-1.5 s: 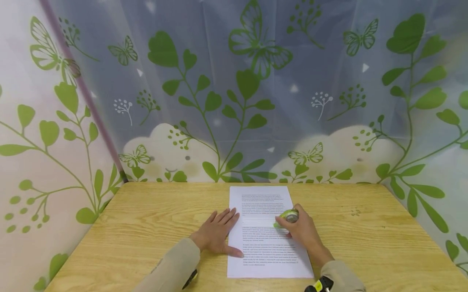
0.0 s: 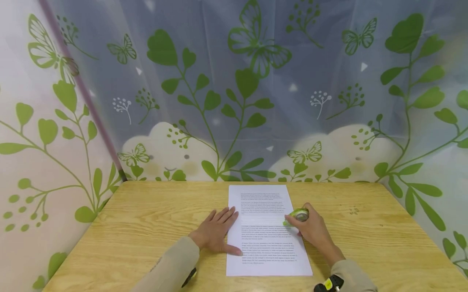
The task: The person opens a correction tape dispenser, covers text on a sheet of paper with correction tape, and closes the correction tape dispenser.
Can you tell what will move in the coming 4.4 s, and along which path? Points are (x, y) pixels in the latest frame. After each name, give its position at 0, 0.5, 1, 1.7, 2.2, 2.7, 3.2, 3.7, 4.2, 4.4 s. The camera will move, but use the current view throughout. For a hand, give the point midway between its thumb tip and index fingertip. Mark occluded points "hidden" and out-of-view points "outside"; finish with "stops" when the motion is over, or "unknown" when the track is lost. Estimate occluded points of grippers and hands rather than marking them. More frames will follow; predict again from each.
green correction tape dispenser: (298, 216) (303, 216) (310, 215) (305, 215) (303, 216) (304, 215) (310, 214) (285, 212) (256, 216) (256, 217)
right hand: (290, 213) (294, 213) (302, 207) (297, 207) (294, 208) (295, 208) (302, 205) (278, 203) (251, 209) (251, 209)

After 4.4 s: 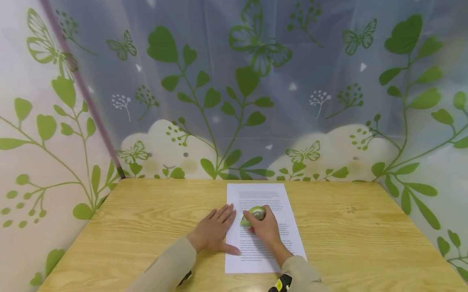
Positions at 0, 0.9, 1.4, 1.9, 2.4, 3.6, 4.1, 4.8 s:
green correction tape dispenser: (254, 215) (254, 215) (253, 214) (252, 214) (253, 215) (262, 215) (265, 215) (271, 214)
right hand: (250, 208) (247, 208) (247, 209) (246, 209) (248, 209) (255, 212) (258, 211) (264, 211)

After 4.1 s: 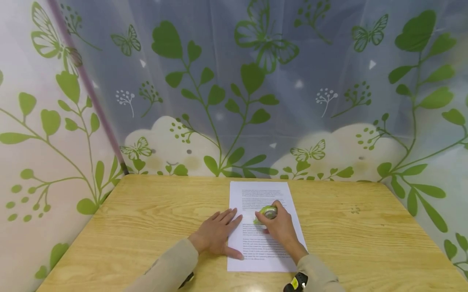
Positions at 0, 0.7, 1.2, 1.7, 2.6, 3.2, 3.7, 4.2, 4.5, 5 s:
green correction tape dispenser: (268, 213) (274, 213) (277, 214) (279, 214) (285, 215) (290, 215) (293, 214) (295, 215) (297, 215) (300, 214)
right hand: (261, 210) (267, 210) (269, 210) (272, 211) (277, 211) (282, 211) (285, 212) (287, 211) (289, 212) (291, 212)

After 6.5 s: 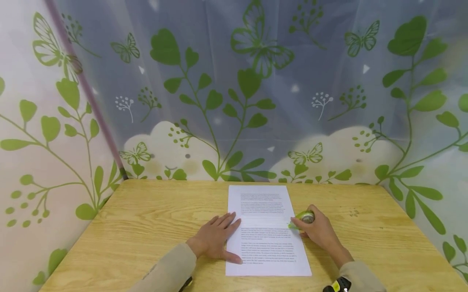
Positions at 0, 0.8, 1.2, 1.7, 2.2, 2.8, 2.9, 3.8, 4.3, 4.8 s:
green correction tape dispenser: (303, 218) (315, 218) (285, 216) (257, 216) stops
right hand: (295, 215) (309, 207) (280, 206) (251, 209) (250, 209) (250, 211) stops

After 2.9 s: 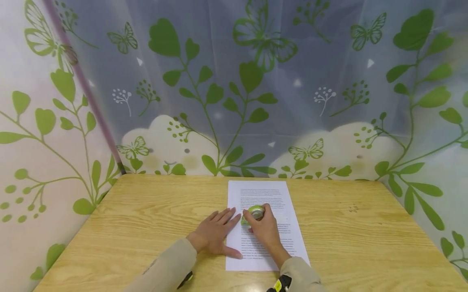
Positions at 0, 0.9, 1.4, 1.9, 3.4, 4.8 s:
green correction tape dispenser: (254, 214) (255, 214) (253, 214) (255, 215) (261, 214) (273, 215)
right hand: (250, 207) (250, 206) (248, 208) (249, 209) (256, 209) (266, 211)

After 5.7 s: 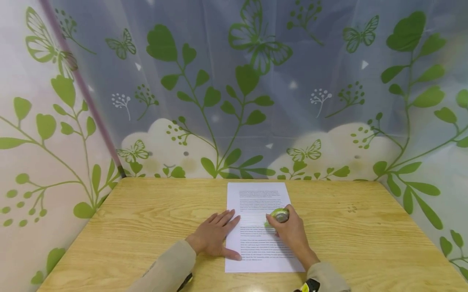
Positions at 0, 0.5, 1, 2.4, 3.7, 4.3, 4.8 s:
green correction tape dispenser: (279, 216) (282, 217) (284, 217) (295, 217) (302, 217) (306, 217) (306, 218)
right hand: (271, 213) (274, 213) (276, 212) (287, 213) (293, 213) (295, 212) (297, 211)

